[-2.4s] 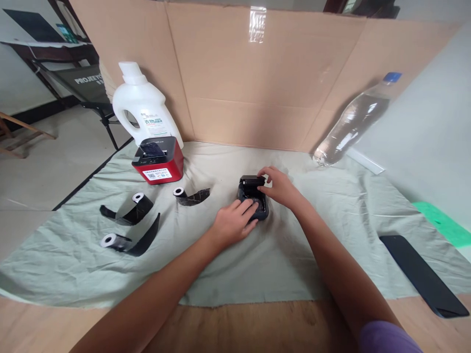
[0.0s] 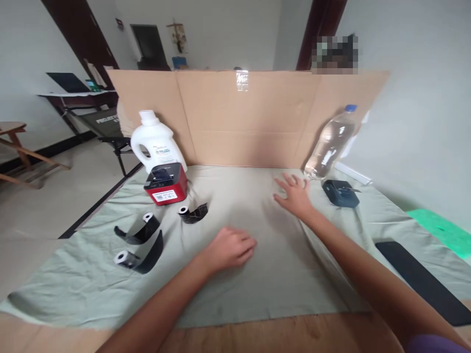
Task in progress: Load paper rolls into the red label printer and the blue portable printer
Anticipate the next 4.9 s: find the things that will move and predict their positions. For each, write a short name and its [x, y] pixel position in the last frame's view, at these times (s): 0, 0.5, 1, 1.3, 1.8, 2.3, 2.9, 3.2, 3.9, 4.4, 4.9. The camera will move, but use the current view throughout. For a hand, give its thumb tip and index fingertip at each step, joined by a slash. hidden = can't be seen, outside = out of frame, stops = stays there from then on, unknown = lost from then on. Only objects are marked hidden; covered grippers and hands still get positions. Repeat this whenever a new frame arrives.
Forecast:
red label printer: [166, 184] [164, 185] [196, 163] [254, 204] [255, 213] [254, 212] [254, 213] [255, 214] [254, 216] [254, 216] [253, 210]
black paper roll with white core: hidden hidden hidden hidden hidden hidden hidden hidden [254, 207] [250, 203] [183, 221]
left hand: [251, 247]/[250, 250] [147, 182]/[151, 182] [177, 167]/[177, 158] [242, 217]/[232, 196] [240, 224]/[232, 205] [242, 228]/[238, 216] [241, 221]/[238, 220] stops
right hand: [275, 195]/[276, 180] [169, 198]/[176, 175] [198, 182]/[217, 146] [256, 227]/[277, 189] [255, 236]/[275, 201] [255, 235]/[274, 202] [255, 236]/[271, 202] [256, 235]/[275, 202] [256, 204]/[250, 205] [253, 204]/[255, 205] [180, 221]/[183, 206]

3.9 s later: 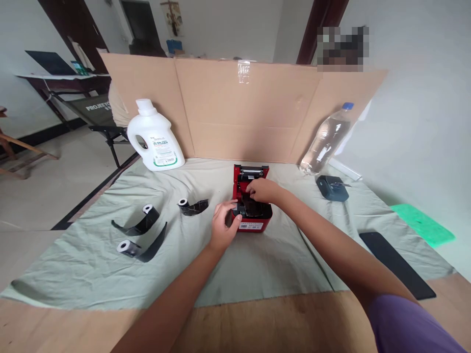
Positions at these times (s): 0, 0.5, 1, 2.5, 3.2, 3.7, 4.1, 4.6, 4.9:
red label printer: [252, 208] [251, 209] [248, 204] [239, 210] [240, 209] [245, 205] [250, 203] stops
black paper roll with white core: [150, 213] [150, 213] [150, 213] [144, 211] [128, 200] [242, 207] [253, 201] stops
black paper roll with white core: [252, 199] [248, 196] [183, 212] hidden hidden [185, 216] stops
right hand: [254, 197]/[248, 198] [251, 197]/[254, 197] [182, 211]/[185, 197] [145, 214]/[141, 212] [122, 203]/[123, 196] [243, 194]/[230, 184] [254, 198]/[246, 190] [251, 194]/[244, 193] [249, 195]/[244, 195]

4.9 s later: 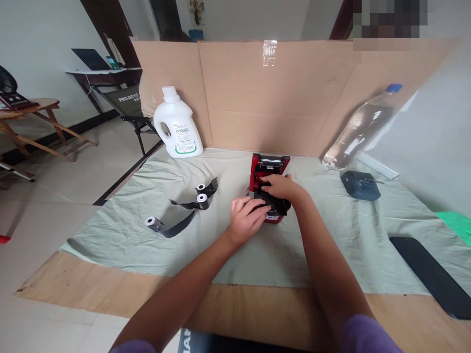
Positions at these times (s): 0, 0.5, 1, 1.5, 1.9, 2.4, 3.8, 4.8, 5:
red label printer: [269, 195] [269, 193] [269, 194] [269, 194] [269, 194] [268, 196] [182, 163] stops
black paper roll with white core: [202, 190] [202, 190] [202, 190] [202, 190] [202, 190] [202, 190] [202, 190] [195, 184] [134, 196]
left hand: [263, 211]/[271, 209] [263, 213]/[270, 212] [260, 212]/[267, 212] [258, 205]/[255, 190] [257, 205]/[256, 193] [255, 206]/[254, 190] [168, 166]/[176, 158] [195, 188]/[199, 180] [142, 199]/[140, 188]
right hand: [266, 186]/[260, 186] [289, 158]/[285, 163] [285, 190]/[286, 174] [284, 190]/[284, 175] [287, 191]/[283, 179] [290, 192]/[283, 184] [184, 174]/[187, 158] [276, 197]/[275, 195] [277, 197]/[275, 195]

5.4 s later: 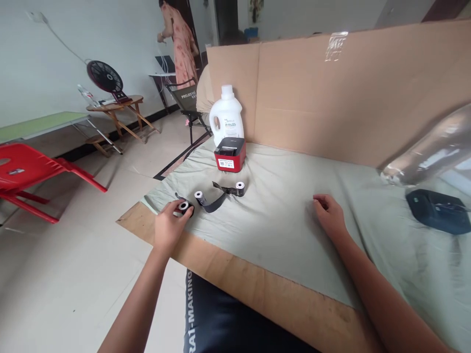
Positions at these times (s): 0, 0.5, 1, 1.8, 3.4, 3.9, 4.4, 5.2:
blue portable printer: [437, 212] [437, 212] [437, 212] [437, 212] [437, 212] [424, 204] [373, 207] [304, 212]
black paper roll with white core: [240, 188] [240, 188] [237, 207] [162, 248] [194, 213] stops
left hand: [190, 207]/[185, 202] [223, 197]/[221, 186] [239, 208]/[246, 203] [176, 244]/[173, 231] [197, 216]/[186, 207] [318, 258]/[325, 242] [321, 265]/[329, 245] [289, 211]/[294, 205]
right hand: [315, 201]/[313, 198] [315, 201]/[314, 198] [315, 201]/[313, 198] [314, 202]/[312, 199] [313, 202]/[311, 198] [416, 204]/[425, 199] unknown

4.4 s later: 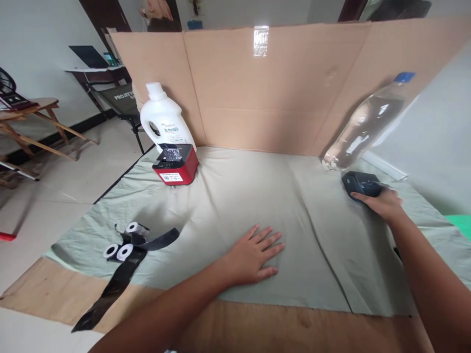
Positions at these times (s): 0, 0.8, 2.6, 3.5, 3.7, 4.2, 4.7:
blue portable printer: [326, 201] [258, 227] [265, 228] stops
left hand: [279, 273]/[286, 246] [245, 220]/[250, 210] [248, 219]/[246, 222] [251, 220]/[244, 220] [258, 216]/[248, 217] [254, 196]/[256, 194] [263, 221]/[264, 216]

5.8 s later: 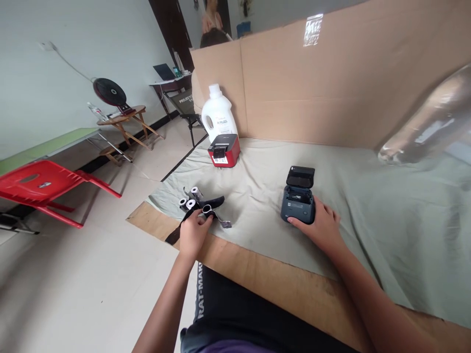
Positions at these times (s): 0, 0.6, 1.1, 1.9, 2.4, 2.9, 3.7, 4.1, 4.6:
blue portable printer: [298, 201] [299, 201] [298, 202] [306, 209] [306, 209] [306, 209] [295, 197] [297, 197] [297, 200]
black paper roll with white core: [191, 205] [190, 205] [191, 209] [297, 186] [291, 188] [303, 191] [297, 195] [297, 196] hidden
left hand: [211, 216]/[207, 213] [193, 208]/[190, 203] [196, 207]/[193, 204] [294, 186]/[282, 182] [287, 191]/[276, 186] [296, 205]/[285, 185] [295, 224]/[307, 208] [296, 222]/[306, 212] [300, 226]/[306, 222]
right hand: [290, 217]/[307, 196] [291, 217]/[307, 197] [291, 217]/[307, 196] [303, 174]/[293, 176] [292, 188]/[287, 185] [304, 186]/[302, 183] [301, 190]/[295, 188] [311, 177]/[312, 171] [309, 191]/[310, 184]

